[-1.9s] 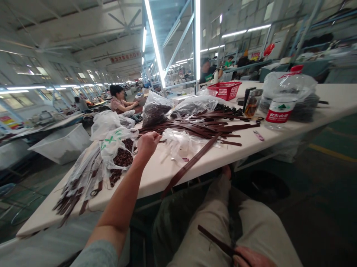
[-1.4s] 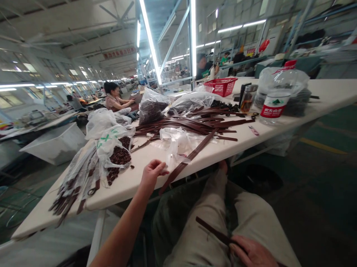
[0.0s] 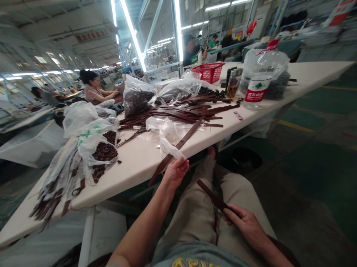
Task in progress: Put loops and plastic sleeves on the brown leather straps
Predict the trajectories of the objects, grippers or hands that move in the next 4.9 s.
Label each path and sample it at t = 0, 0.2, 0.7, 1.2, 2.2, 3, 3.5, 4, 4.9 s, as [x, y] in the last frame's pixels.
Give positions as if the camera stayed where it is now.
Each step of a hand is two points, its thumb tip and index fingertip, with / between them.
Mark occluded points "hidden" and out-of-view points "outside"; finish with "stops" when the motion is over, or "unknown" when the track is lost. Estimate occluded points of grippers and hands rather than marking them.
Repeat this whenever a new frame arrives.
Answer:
brown leather strap: [222, 205] [221, 194] [209, 182] [206, 180] [195, 179] [192, 175] [191, 167] [186, 165] [225, 164]
clear plastic sleeve: [170, 147] [168, 145] [166, 144] [170, 146] [171, 153] [171, 148] [170, 148] [169, 140] [210, 138]
left hand: [183, 156]/[182, 159] [180, 154]/[179, 157] [176, 150]/[177, 151] [182, 154]/[183, 156] [170, 147]/[172, 146] [181, 161]/[184, 160] [181, 155]/[184, 155] [178, 150]/[182, 151] [148, 127]/[149, 130]
right hand: [223, 208]/[222, 216] [220, 198]/[223, 208] [203, 180]/[204, 186] [196, 174]/[199, 183] [183, 172]/[184, 182] [185, 167]/[186, 174] [187, 165]/[190, 174] [184, 162]/[187, 172] [220, 162]/[220, 168]

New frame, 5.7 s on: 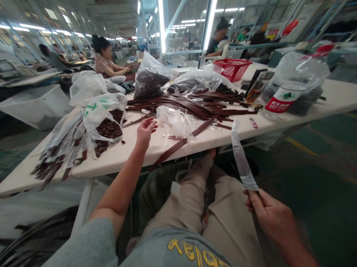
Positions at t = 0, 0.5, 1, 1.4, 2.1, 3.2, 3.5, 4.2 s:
brown leather strap: [254, 196] [230, 234] [212, 222] [215, 224] [209, 209] [205, 205] [215, 206] [217, 220]
clear plastic sleeve: [241, 159] [207, 189] [178, 184] [188, 190] [193, 189] [207, 209] [226, 212] [235, 227]
left hand: [157, 122]/[154, 119] [197, 200]/[200, 188] [199, 208]/[197, 204] [192, 191]/[193, 185] [191, 180]/[195, 181] [175, 168]/[178, 166] [187, 184]/[184, 177] [184, 207]/[181, 199]
right hand: [249, 193]/[245, 196] [228, 232]/[231, 247] [223, 237]/[224, 252] [217, 228]/[218, 242] [217, 222]/[217, 235] [226, 228]/[227, 242] [246, 219]/[239, 215] [186, 214]/[186, 212]

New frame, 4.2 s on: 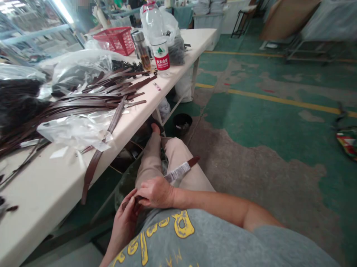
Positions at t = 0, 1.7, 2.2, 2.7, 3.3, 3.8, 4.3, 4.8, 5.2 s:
brown leather strap: [166, 179] [161, 194] hidden hidden [161, 169] [167, 170] [172, 178] [172, 179] [174, 184]
clear plastic sleeve: [178, 172] hidden hidden hidden [158, 170] [165, 168] [173, 177] [178, 179] [177, 185]
small brown leather loop: hidden hidden outside [5, 204] [109, 193] [121, 193] [127, 192] [121, 194] [129, 196]
left hand: [134, 198]/[134, 192] [144, 213]/[144, 206] [2, 214]/outside [0, 205]/[9, 199] [104, 194]/[107, 189] [117, 191]/[123, 188] [126, 197]/[129, 186] [117, 195]/[122, 189] [127, 199]/[130, 193]

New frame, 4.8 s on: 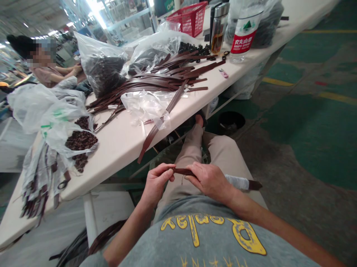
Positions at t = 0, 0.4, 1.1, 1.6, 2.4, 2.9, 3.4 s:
brown leather strap: [215, 178] [215, 184] [214, 188] [209, 187] [193, 178] hidden outside
clear plastic sleeve: [237, 182] [233, 188] [208, 185] [194, 184] [187, 181] outside hidden
small brown leather loop: [175, 171] [180, 175] [180, 177] [181, 178] [174, 176] hidden hidden
left hand: [172, 170]/[175, 167] [179, 177]/[181, 173] [179, 180]/[179, 174] [181, 181]/[181, 175] [176, 179]/[177, 175] unknown
right hand: [186, 176]/[186, 173] [181, 180]/[185, 182] [189, 183]/[194, 187] [188, 189]/[191, 185] [187, 190]/[186, 177] unknown

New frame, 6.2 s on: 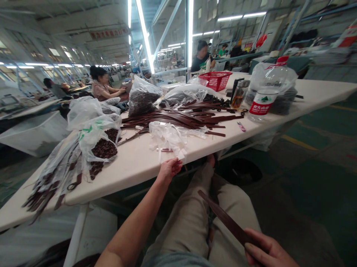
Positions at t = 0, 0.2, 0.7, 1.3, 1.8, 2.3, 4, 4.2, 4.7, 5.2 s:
brown leather strap: [245, 238] [249, 236] [240, 228] [238, 244] [235, 246] [232, 242] [211, 219] [211, 231] [210, 233] [218, 239]
clear plastic sleeve: [177, 150] [173, 152] [176, 171] [172, 170] [173, 170] [174, 170] [183, 175] [184, 188] [183, 189] [187, 200]
left hand: [179, 158]/[178, 160] [176, 164]/[174, 167] [182, 193]/[180, 195] [182, 188]/[183, 195] [182, 188]/[183, 194] [184, 190]/[184, 198] unknown
right hand: [243, 242]/[233, 234] [248, 240]/[239, 235] [232, 222]/[229, 227] [234, 241]/[233, 254] [231, 240]/[229, 250] [227, 237]/[225, 244] [202, 216]/[202, 228] [202, 224]/[203, 237] [204, 230]/[204, 243] [208, 240]/[208, 242]

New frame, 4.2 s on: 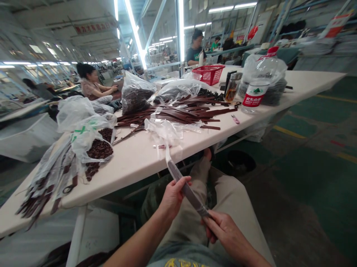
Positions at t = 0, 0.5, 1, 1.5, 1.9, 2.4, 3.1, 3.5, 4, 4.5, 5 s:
brown leather strap: [209, 220] [208, 222] [216, 227] [213, 215] [212, 217] [211, 220] [213, 221] [216, 222] [217, 228] [220, 228] [221, 228]
clear plastic sleeve: [181, 182] [181, 183] [186, 193] [189, 186] [183, 178] [182, 184] [186, 185] [189, 189] [192, 193] [194, 193] [199, 200]
left hand: [189, 182]/[191, 182] [185, 182]/[185, 183] [188, 189]/[188, 189] [200, 199]/[201, 200] [201, 198]/[201, 200] [201, 203]/[201, 204] [187, 185]/[188, 187] [194, 194]/[194, 197] [200, 204]/[200, 207] [193, 190]/[195, 193] [192, 187]/[193, 188]
right hand: [201, 214]/[202, 227] [202, 220]/[203, 232] [207, 229]/[206, 231] [204, 212]/[204, 223] stops

